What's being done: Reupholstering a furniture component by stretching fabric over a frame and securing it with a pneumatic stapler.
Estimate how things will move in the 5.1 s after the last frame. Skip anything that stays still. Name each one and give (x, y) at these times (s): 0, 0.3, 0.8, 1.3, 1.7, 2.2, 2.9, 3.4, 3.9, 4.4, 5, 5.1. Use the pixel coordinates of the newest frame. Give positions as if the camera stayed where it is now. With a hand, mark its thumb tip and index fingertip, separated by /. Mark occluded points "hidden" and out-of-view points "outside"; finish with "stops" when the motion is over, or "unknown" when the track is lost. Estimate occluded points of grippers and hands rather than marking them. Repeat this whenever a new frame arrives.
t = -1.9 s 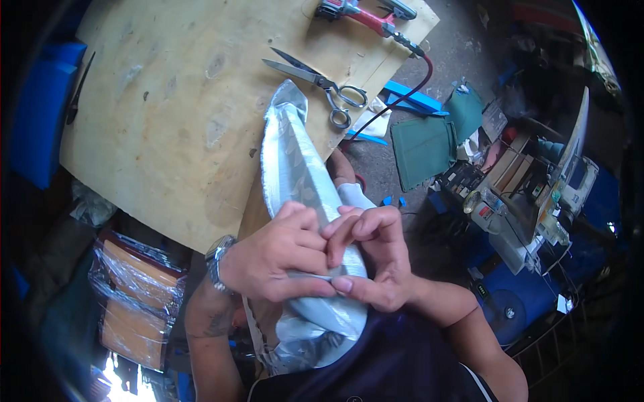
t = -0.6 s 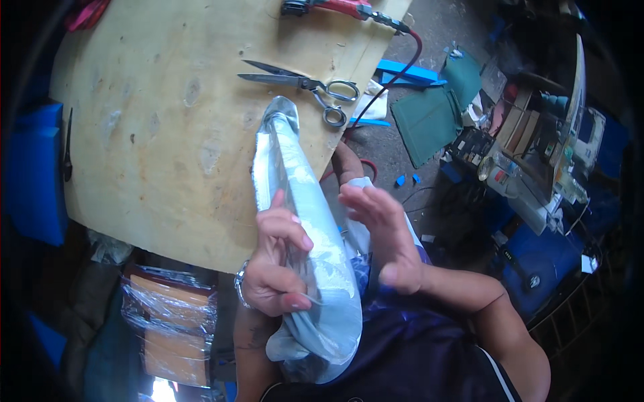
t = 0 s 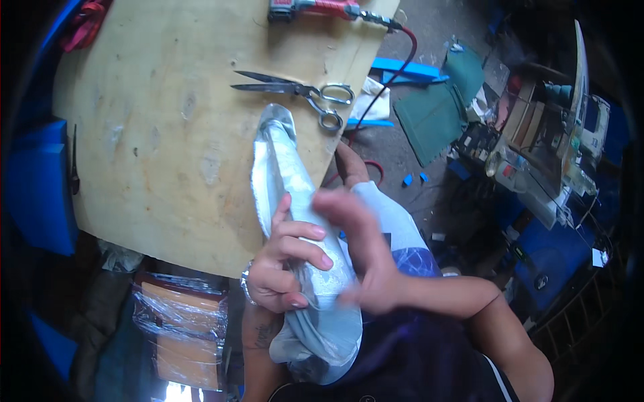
wooden panel wrapped in pale floral fabric: (302, 236) (291, 233) (211, 204) (215, 199) (203, 200) (207, 201) (211, 196) (196, 279) outside (299, 394) (306, 354) (300, 351)
red and grey pneumatic stapler: (317, 8) (317, 8) (317, 8) outside (360, 100) (340, 143) outside outside stops
left hand: (309, 304)/(296, 293) (326, 310)/(304, 305) (279, 153)/(274, 160) (277, 145)/(274, 151) (275, 142)/(273, 146) (275, 140)/(273, 141) (223, 234)/(210, 242) (242, 339)/(240, 313) outside (318, 372)/(304, 367) (319, 344)/(312, 342) (314, 345)/(310, 344)
right hand: (326, 292)/(328, 210) (305, 268)/(291, 240) (328, 104)/(328, 93) (327, 10)/outside (366, 130)/(350, 108) (349, 155)/(331, 140) (346, 19)/outside (222, 258)/(175, 241) outside (294, 392)/(282, 388) (311, 347)/(310, 340) (306, 340)/(306, 333)

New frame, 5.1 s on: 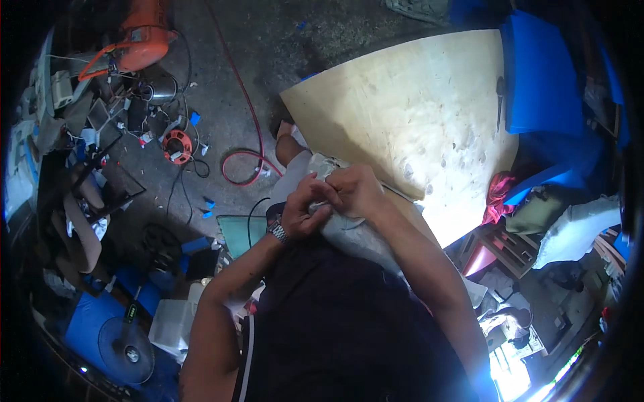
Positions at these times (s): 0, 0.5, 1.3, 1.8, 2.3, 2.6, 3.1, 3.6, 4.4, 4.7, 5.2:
wooden panel wrapped in pale floral fabric: (367, 221) (371, 217) (414, 223) (458, 248) (456, 167) (449, 165) (445, 152) (445, 141) (437, 142) (434, 140) (426, 135)
large metal scissors: hidden hidden hidden hidden (391, 230) (379, 224) (377, 253) (360, 255) (355, 242) (358, 242) (359, 237)
left hand: (329, 209)/(332, 204) (327, 201)/(325, 201) (363, 205)/(356, 201) (390, 212)/(402, 192) (406, 211)/(399, 204) (388, 214)/(385, 211) (377, 216)/(379, 217) (375, 209)/(378, 207) (371, 201)/(368, 205) stops
right hand: (323, 187)/(329, 191) (352, 197)/(352, 194) (400, 212)/(403, 181) (467, 281)/(472, 271) (398, 244)/(406, 240) (379, 237)/(387, 235) (385, 276)/(381, 272) (379, 277)/(368, 281) (378, 251)/(368, 262) (379, 248)/(370, 261) (370, 242)/(367, 250)

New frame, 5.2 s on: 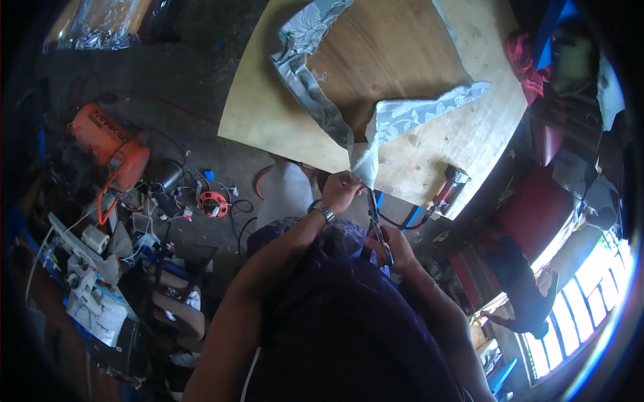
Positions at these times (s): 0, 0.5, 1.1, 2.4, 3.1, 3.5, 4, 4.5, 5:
wooden panel wrapped in pale floral fabric: (377, 65) (376, 72) (361, 60) (363, 62) (360, 59) (391, 74) (511, 136) (490, 104) (410, 58)
large metal scissors: (375, 221) (374, 213) (363, 200) (369, 194) (398, 204) (437, 159) stops
left hand: (359, 180)/(360, 186) (351, 166)/(347, 174) (343, 163)/(344, 170) (345, 146)/(345, 154) (344, 156)/(339, 140) (359, 141)/(365, 131) (485, 221)/(479, 216) (287, 266)/(285, 235) (317, 174)/(316, 163)
right hand: (366, 240)/(372, 245) (363, 227)/(368, 235) (348, 219)/(353, 224) (349, 209)/(357, 208) (385, 232)/(393, 224) (420, 173)/(432, 168) (523, 255)/(558, 216) (360, 240)/(391, 241) (339, 156)/(362, 158)

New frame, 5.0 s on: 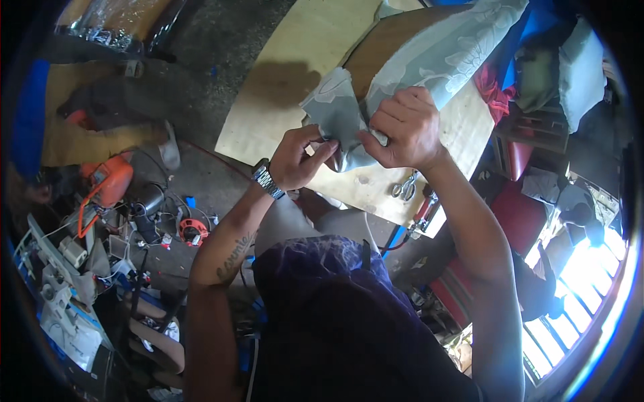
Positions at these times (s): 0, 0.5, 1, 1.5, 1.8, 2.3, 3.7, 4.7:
wooden panel wrapped in pale floral fabric: (408, 65) (390, 77) (377, 93) (392, 91) (402, 86) (387, 57) (420, 38) (414, 61)
left hand: (337, 154)/(334, 146) (333, 151)/(328, 153) (319, 157)/(320, 156) (326, 162)/(329, 138) (363, 143)/(375, 127) (389, 108)/(388, 103) (404, 84)/(402, 63) (369, 97)/(380, 74)
right hand: (364, 127)/(382, 128) (353, 129)/(370, 129) (338, 177)/(346, 163) (413, 142)/(396, 130) (393, 132)/(381, 123) (383, 125)/(387, 119) (465, 70)/(463, 71) (448, 87)/(465, 83)

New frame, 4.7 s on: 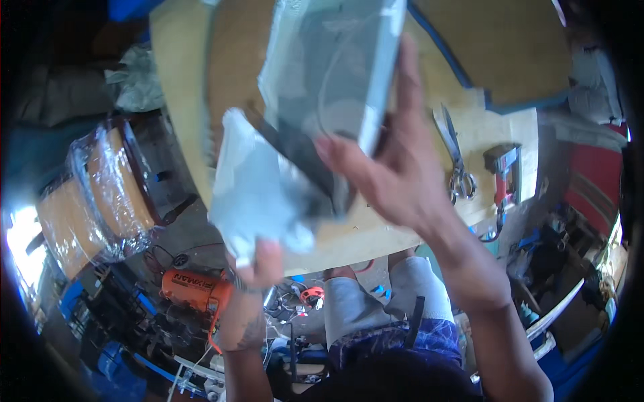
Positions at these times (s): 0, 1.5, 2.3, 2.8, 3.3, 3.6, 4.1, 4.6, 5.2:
wooden panel wrapped in pale floral fabric: (292, 100) (264, 229) (259, 225) (306, 169) (295, 103) (305, 143) (294, 156) (281, 155) (300, 159)
red and grey pneumatic stapler: (504, 173) (504, 173) (504, 173) (504, 173) (504, 173) (503, 163) (488, 187) (387, 217) (497, 163)
left hand: (276, 243)/(257, 207) (278, 287)/(267, 275) (280, 297)/(265, 282) (284, 255)/(299, 240) (366, 185)/(357, 169) (353, 182)/(349, 177) (353, 176)/(345, 176) (343, 174)/(342, 162) (354, 178)/(342, 173)
right hand: (327, 144)/(376, 52) (226, 300)/(229, 275) (277, 333)/(290, 295) (403, 248)/(381, 212) (359, 180)/(335, 177) (488, 177)/(499, 170) (469, 218)/(475, 211) (393, 225)/(388, 201) (486, 195)/(491, 169)

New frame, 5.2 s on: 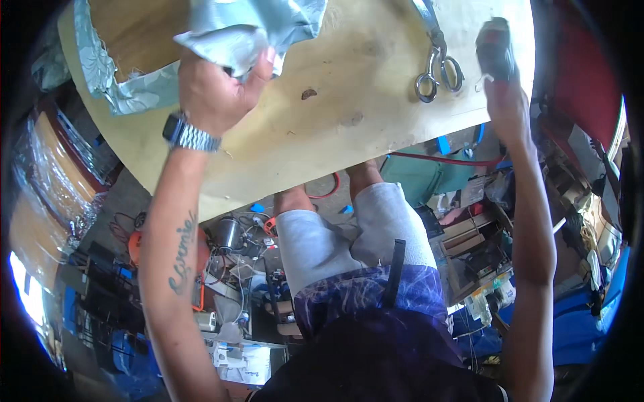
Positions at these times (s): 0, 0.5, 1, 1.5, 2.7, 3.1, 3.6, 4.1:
wooden panel wrapped in pale floral fabric: (181, 35) outside outside hidden hidden hidden hidden hidden
red and grey pneumatic stapler: (497, 55) (507, 51) (520, 74) stops
left hand: (273, 44)/(254, 41) (192, 58)/(175, 49) (291, 36)/(255, 33) unknown
right hand: (488, 91)/(493, 59) (488, 70)/(503, 52) (456, 124)/(472, 103) (487, 188)/(505, 136) unknown

